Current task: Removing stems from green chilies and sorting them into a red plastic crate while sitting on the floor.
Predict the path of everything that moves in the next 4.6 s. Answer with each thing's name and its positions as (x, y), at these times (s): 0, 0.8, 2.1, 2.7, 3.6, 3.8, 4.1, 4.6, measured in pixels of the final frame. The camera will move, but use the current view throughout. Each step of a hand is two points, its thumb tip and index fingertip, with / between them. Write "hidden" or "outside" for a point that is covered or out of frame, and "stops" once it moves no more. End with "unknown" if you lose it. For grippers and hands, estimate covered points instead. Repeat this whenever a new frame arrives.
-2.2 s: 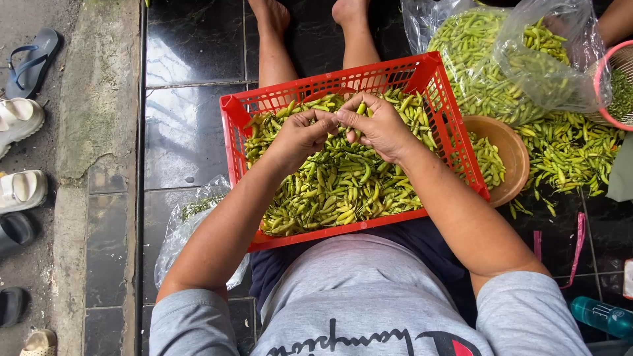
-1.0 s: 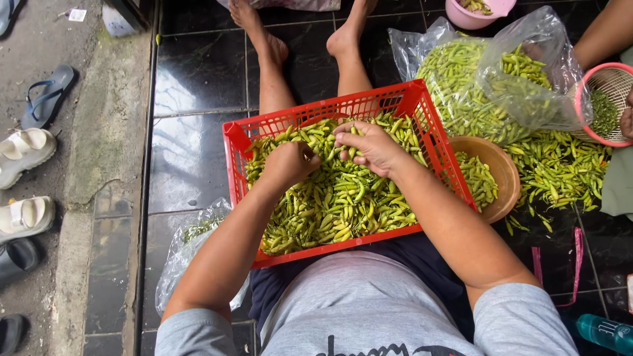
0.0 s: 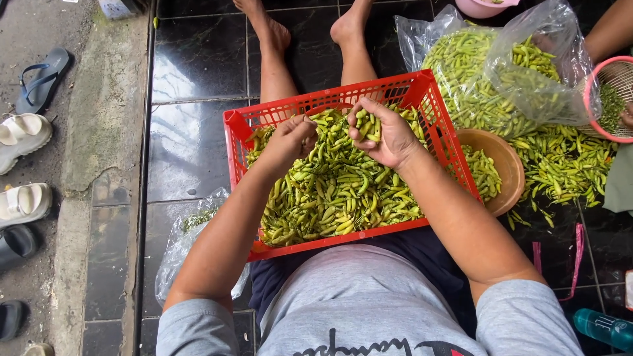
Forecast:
handful of green chilies: (368, 126) (352, 142) (348, 137) (345, 136) (348, 141) (352, 130) (390, 122) (497, 160)
left hand: (313, 126)/(312, 132) (325, 159)/(318, 157) (326, 136)/(326, 135) (324, 140)/(321, 140) (325, 130)/(325, 130) (330, 135)/(331, 136) (299, 109)/(301, 112) (173, 137)/(177, 140)
right hand: (365, 97)/(357, 110) (338, 134)/(338, 137) (341, 124)/(341, 136) (336, 134)/(336, 129) (337, 134)/(337, 138) (338, 130)/(339, 132) (377, 108)/(374, 113) (495, 152)/(503, 143)

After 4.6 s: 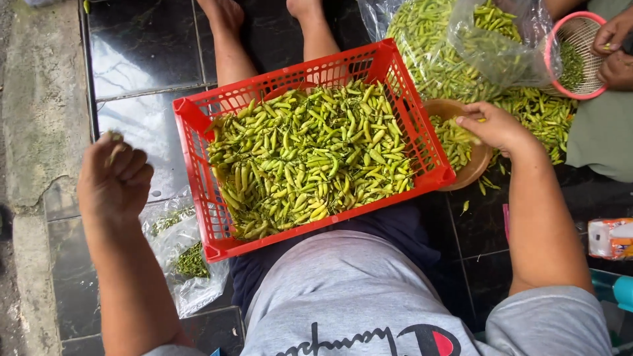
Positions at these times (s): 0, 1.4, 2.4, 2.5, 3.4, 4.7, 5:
handful of green chilies: hidden hidden (292, 119) (293, 119) (284, 112) (278, 109) (277, 107)
left hand: (109, 138)/(114, 140) (165, 245)/(163, 237) (287, 114)/(309, 112) (291, 123)/(306, 113) (293, 116)/(295, 128) (286, 113)/(293, 121) (288, 117)/(289, 130)
right hand: (460, 123)/(467, 113) (320, 170)/(310, 152) (292, 105)/(291, 91) (296, 99)/(295, 90) (305, 94)/(306, 85) (299, 101)/(306, 93) (293, 110)/(298, 104)

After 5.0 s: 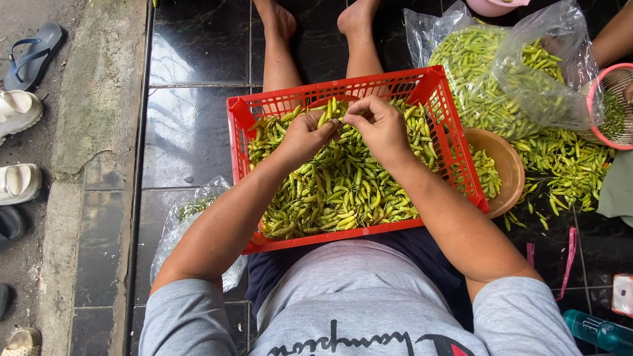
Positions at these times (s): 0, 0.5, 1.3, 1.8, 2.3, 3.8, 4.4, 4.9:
handful of green chilies: (329, 112) (327, 109) (326, 109) (334, 116) (334, 120) (372, 116) (360, 116) (362, 128)
left hand: (338, 123)/(337, 135) (333, 115)/(334, 124) (336, 115)/(334, 121) (343, 121)/(345, 124) (340, 124)/(342, 130) (348, 134)/(346, 140) (336, 120)/(340, 125) (337, 118)/(337, 118)
right hand: (343, 117)/(349, 112) (340, 112)/(344, 108) (342, 113)/(347, 113) (381, 82)/(372, 87) (352, 108)/(353, 108) (378, 84)/(369, 93) (347, 113)/(346, 111) (351, 106)/(345, 109)

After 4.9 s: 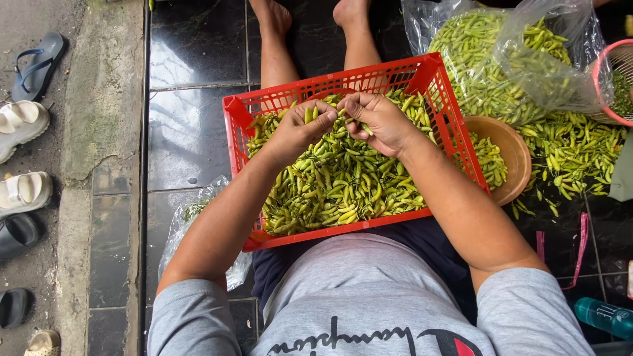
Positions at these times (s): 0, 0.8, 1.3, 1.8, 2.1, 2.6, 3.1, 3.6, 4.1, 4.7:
handful of green chilies: (360, 124) (338, 134) (347, 118) (356, 119) (353, 128) (353, 119) (352, 117) (358, 119) (338, 133) (364, 110)
left hand: (333, 114)/(333, 115) (315, 97)/(342, 99) (335, 124)/(337, 130) (345, 139)/(344, 143) (339, 129)/(333, 139) (343, 130)/(340, 134) (331, 116)/(335, 128) (310, 96)/(326, 110) (269, 83)/(317, 79) (323, 159)/(325, 153)
right hand: (348, 102)/(342, 105) (328, 125)/(330, 127) (346, 98)/(345, 105) (359, 89)/(351, 107) (346, 104)/(345, 114) (344, 109)/(344, 107) (353, 95)/(354, 103) (354, 91)/(358, 103) (314, 137)/(314, 129) (349, 111)/(348, 104)

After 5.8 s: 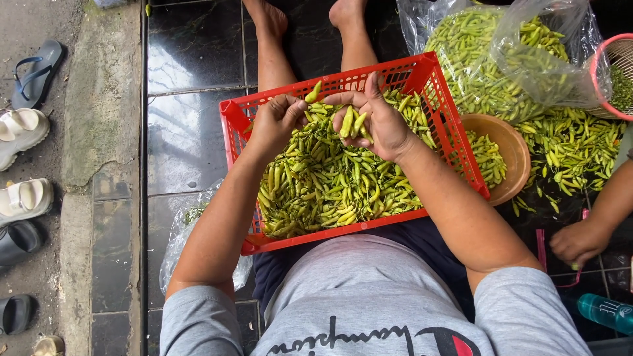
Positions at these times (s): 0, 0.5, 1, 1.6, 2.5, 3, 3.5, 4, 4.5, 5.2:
handful of green chilies: (353, 124) (347, 129) (342, 121) (336, 121) (342, 119) (345, 120) (340, 128) (346, 115) (347, 116) (382, 87)
left hand: (305, 103)/(306, 110) (309, 104)/(311, 113) (312, 110)/(311, 119) (320, 116)/(320, 123) (328, 125)/(329, 125) (327, 126)/(333, 122) (302, 102)/(298, 116) (311, 113)/(316, 115) (325, 121)/(329, 126) (310, 99)/(310, 113)
right hand: (380, 73)/(329, 101) (340, 101)/(329, 106) (324, 111)/(327, 106) (326, 110)/(327, 111) (338, 93)/(332, 99) (341, 96)/(333, 109) (332, 133)/(333, 131) (334, 122)/(336, 118) (337, 104)/(331, 102) (377, 64)/(374, 71)

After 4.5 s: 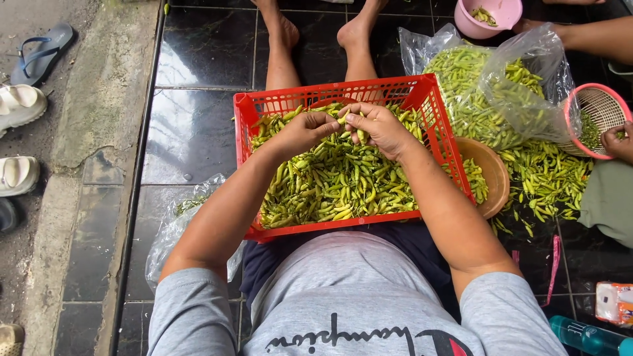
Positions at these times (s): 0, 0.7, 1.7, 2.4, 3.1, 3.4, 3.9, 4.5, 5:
handful of green chilies: (356, 127) (392, 104) hidden hidden hidden hidden hidden hidden hidden
single light green chili: hidden hidden outside outside (560, 119) (492, 148) (468, 163) (461, 157) (523, 153)
left hand: (337, 128)/(339, 133) (322, 108)/(320, 120) (313, 140)/(316, 138) (309, 141)/(312, 136) (308, 145)/(309, 139) (313, 142)/(310, 137) stops
right hand: (348, 115)/(342, 113) (390, 83)/(386, 89) outside (629, 111)/outside (562, 124)/(553, 114) (494, 148)/(495, 131) (480, 160)/(473, 160) (472, 165)/(477, 168) (524, 169)/(537, 157)

